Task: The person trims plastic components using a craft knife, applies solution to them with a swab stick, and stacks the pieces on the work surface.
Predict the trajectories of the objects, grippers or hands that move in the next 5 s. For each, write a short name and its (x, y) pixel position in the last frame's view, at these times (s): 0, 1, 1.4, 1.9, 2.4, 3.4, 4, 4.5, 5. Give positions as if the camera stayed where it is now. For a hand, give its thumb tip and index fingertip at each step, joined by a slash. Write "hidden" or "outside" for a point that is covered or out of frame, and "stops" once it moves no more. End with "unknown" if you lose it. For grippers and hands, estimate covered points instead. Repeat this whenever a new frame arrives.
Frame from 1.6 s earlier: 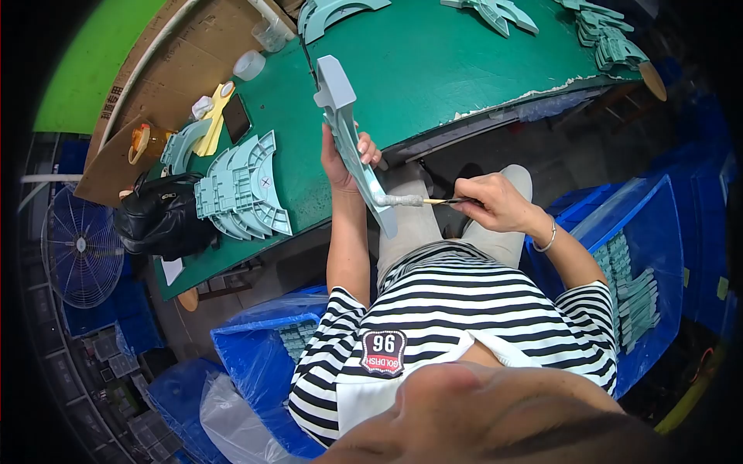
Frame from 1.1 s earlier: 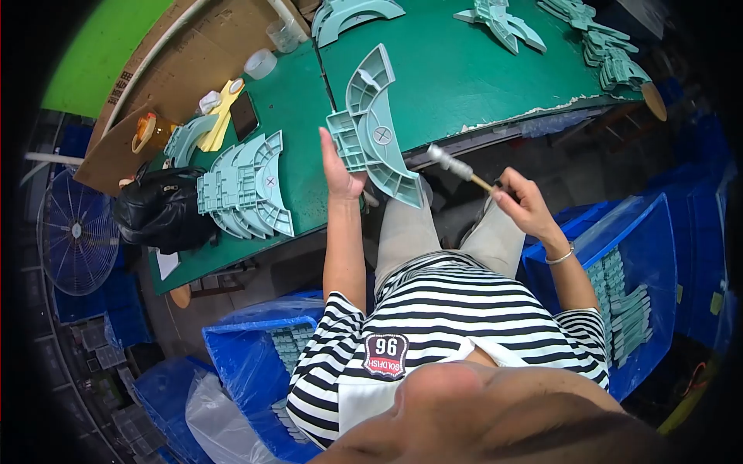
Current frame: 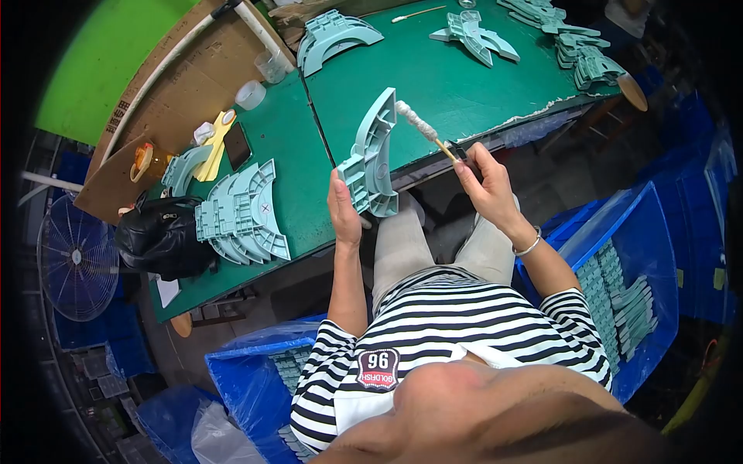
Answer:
curved mint plastic part: (374, 160) (271, 196) (301, 141) (253, 187) (266, 196) (277, 192) (268, 195) stops
wooden swab stick with thick white tip: (437, 139) (469, 158) (484, 158) (495, 168) (492, 173) (484, 173) (492, 168) (552, 169) (552, 163)
black craft knife: (461, 154) (496, 181) (507, 175) (514, 190) (511, 193) (501, 190) (507, 184) (560, 190) (559, 185)
left hand: (332, 179)/(349, 159) (237, 200)/(256, 180) (278, 176)/(290, 163) (253, 202)/(260, 188) (256, 194)/(234, 208) (277, 192)/(254, 172) (267, 148)/(266, 156) (445, 33)/(441, 35) (468, 43)/(465, 51)
right hand: (458, 164)/(471, 168) (485, 179)/(494, 188) (497, 181)/(507, 191) (505, 193)/(510, 194) (501, 196)/(506, 198) (495, 196)/(502, 199) (501, 190)/(505, 196) (555, 190)/(550, 195) (555, 183)/(548, 189)

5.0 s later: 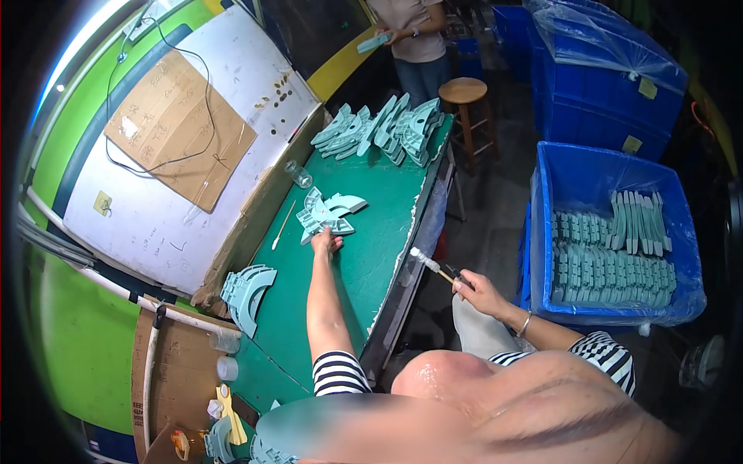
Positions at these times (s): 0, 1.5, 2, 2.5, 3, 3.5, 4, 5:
curved mint plastic part: (313, 216) (392, 353) (394, 354) (393, 378) (385, 376) (375, 377) (342, 371) (331, 389)
wooden swab stick with thick white tip: (441, 271) (383, 345) (390, 350) (388, 373) (390, 355) (378, 275) (398, 339) (355, 281)
black craft knife: (462, 278) (406, 345) (413, 348) (408, 365) (411, 351) (385, 266) (415, 337) (362, 280)
left hand: (327, 225)/(331, 231) (391, 385)/(395, 383) (366, 384)/(388, 381) (362, 380)/(388, 362) (352, 388)/(368, 368) (343, 391)/(356, 370) (305, 387)/(318, 366) (298, 409)/(306, 387)
right hand: (457, 283)/(458, 290) (403, 352)/(404, 359) (410, 354)/(411, 364) (409, 375)/(413, 383) (409, 360)/(411, 367) (380, 274)/(380, 284) (412, 345)/(414, 348) (359, 285)/(362, 279)

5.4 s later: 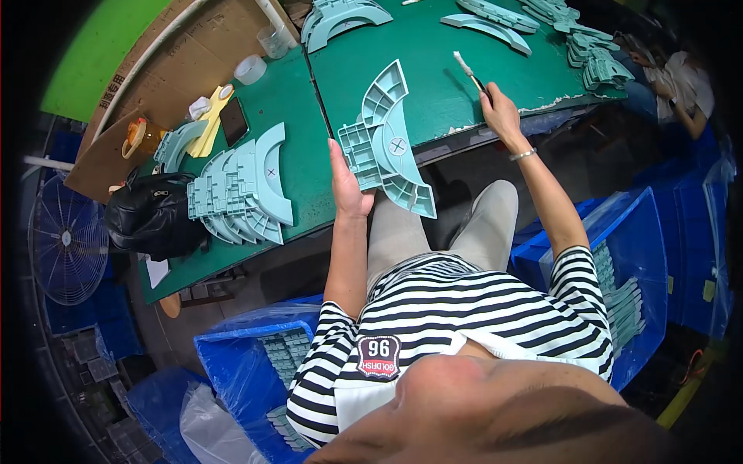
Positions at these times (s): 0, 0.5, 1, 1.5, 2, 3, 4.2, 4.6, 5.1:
curved mint plastic part: (388, 145) (393, 143) (376, 142) (359, 151) (357, 152) (354, 137) (427, 175) stops
wooden swab stick with thick white tip: (478, 84) (416, 162) (436, 149) (432, 192) (435, 202) (475, 82) (485, 92) stops
black craft knife: (484, 90) (444, 173) (466, 165) (459, 195) (464, 204) (484, 89) (464, 152) (459, 157) (454, 173)
right hand: (482, 94)/(488, 94) (441, 176)/(448, 175) (459, 169)/(464, 167) (462, 200)/(460, 193) (460, 208)/(462, 204) (478, 87)/(487, 83) (460, 152)/(467, 163) (455, 158)/(466, 169) (449, 174)/(461, 184)

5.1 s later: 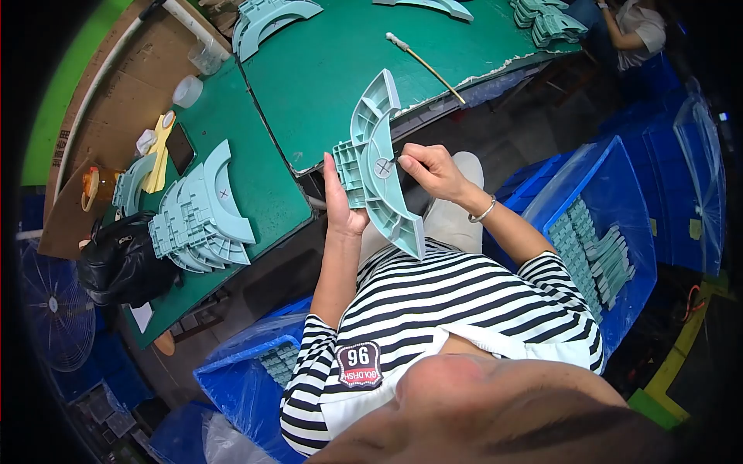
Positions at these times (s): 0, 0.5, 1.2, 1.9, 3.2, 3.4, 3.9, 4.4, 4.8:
curved mint plastic part: (374, 169) (356, 160) (357, 164) (345, 164) (373, 172) (364, 164) (365, 151) stops
black craft knife: (405, 159) (403, 193) (401, 138) (428, 154) (406, 131) (419, 131) (392, 167) stops
left hand: (325, 156)/(356, 144) (310, 152)/(340, 139) (301, 161)/(327, 141) (287, 170)/(312, 147) (318, 162)/(347, 145) (302, 163)/(328, 140) (306, 162)/(338, 137) (311, 162)/(341, 139) (313, 162)/(342, 139)
right hand: (400, 162)/(415, 169) (399, 192)/(414, 198) (396, 141)/(405, 148) (425, 159)/(431, 162) (395, 130)/(398, 139) (421, 126)/(419, 137) (391, 173)/(395, 176) stops

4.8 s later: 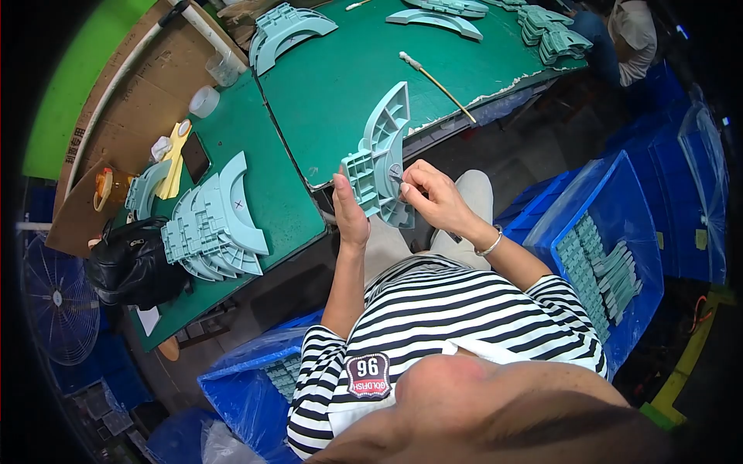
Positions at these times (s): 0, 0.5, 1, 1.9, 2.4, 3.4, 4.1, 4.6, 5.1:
curved mint plastic part: (383, 169) (379, 169) (361, 175) (293, 202) (322, 177) (295, 22) (290, 39) stops
black craft knife: (406, 183) (408, 183) (454, 184) (456, 191) (457, 196) (469, 182) (503, 174) (630, 244) (617, 253)
left hand: (331, 176)/(359, 155) (325, 174)/(354, 154) (294, 175)/(338, 155) (284, 189)/(302, 174) (278, 183)/(303, 159) (287, 19)/(280, 9) (297, 410)/outside outside outside
right hand: (406, 188)/(411, 192) (408, 188)/(413, 192) (453, 161)/(448, 173) (451, 180)/(452, 193) (449, 181)/(450, 194) (462, 170)/(462, 183) (509, 152)/(493, 158) unknown

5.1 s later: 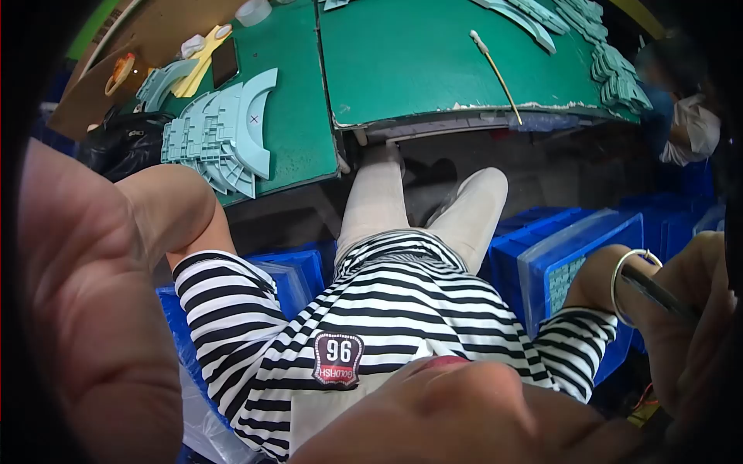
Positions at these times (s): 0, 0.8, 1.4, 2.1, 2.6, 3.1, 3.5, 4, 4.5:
curved mint plastic part: (536, 12) (536, 12) (536, 12) (536, 12) (536, 12) (536, 12) (536, 12) (521, 0) outside
black craft knife: (664, 297) (661, 226) (629, 189) hidden hidden (603, 123) (559, 17) hidden hidden

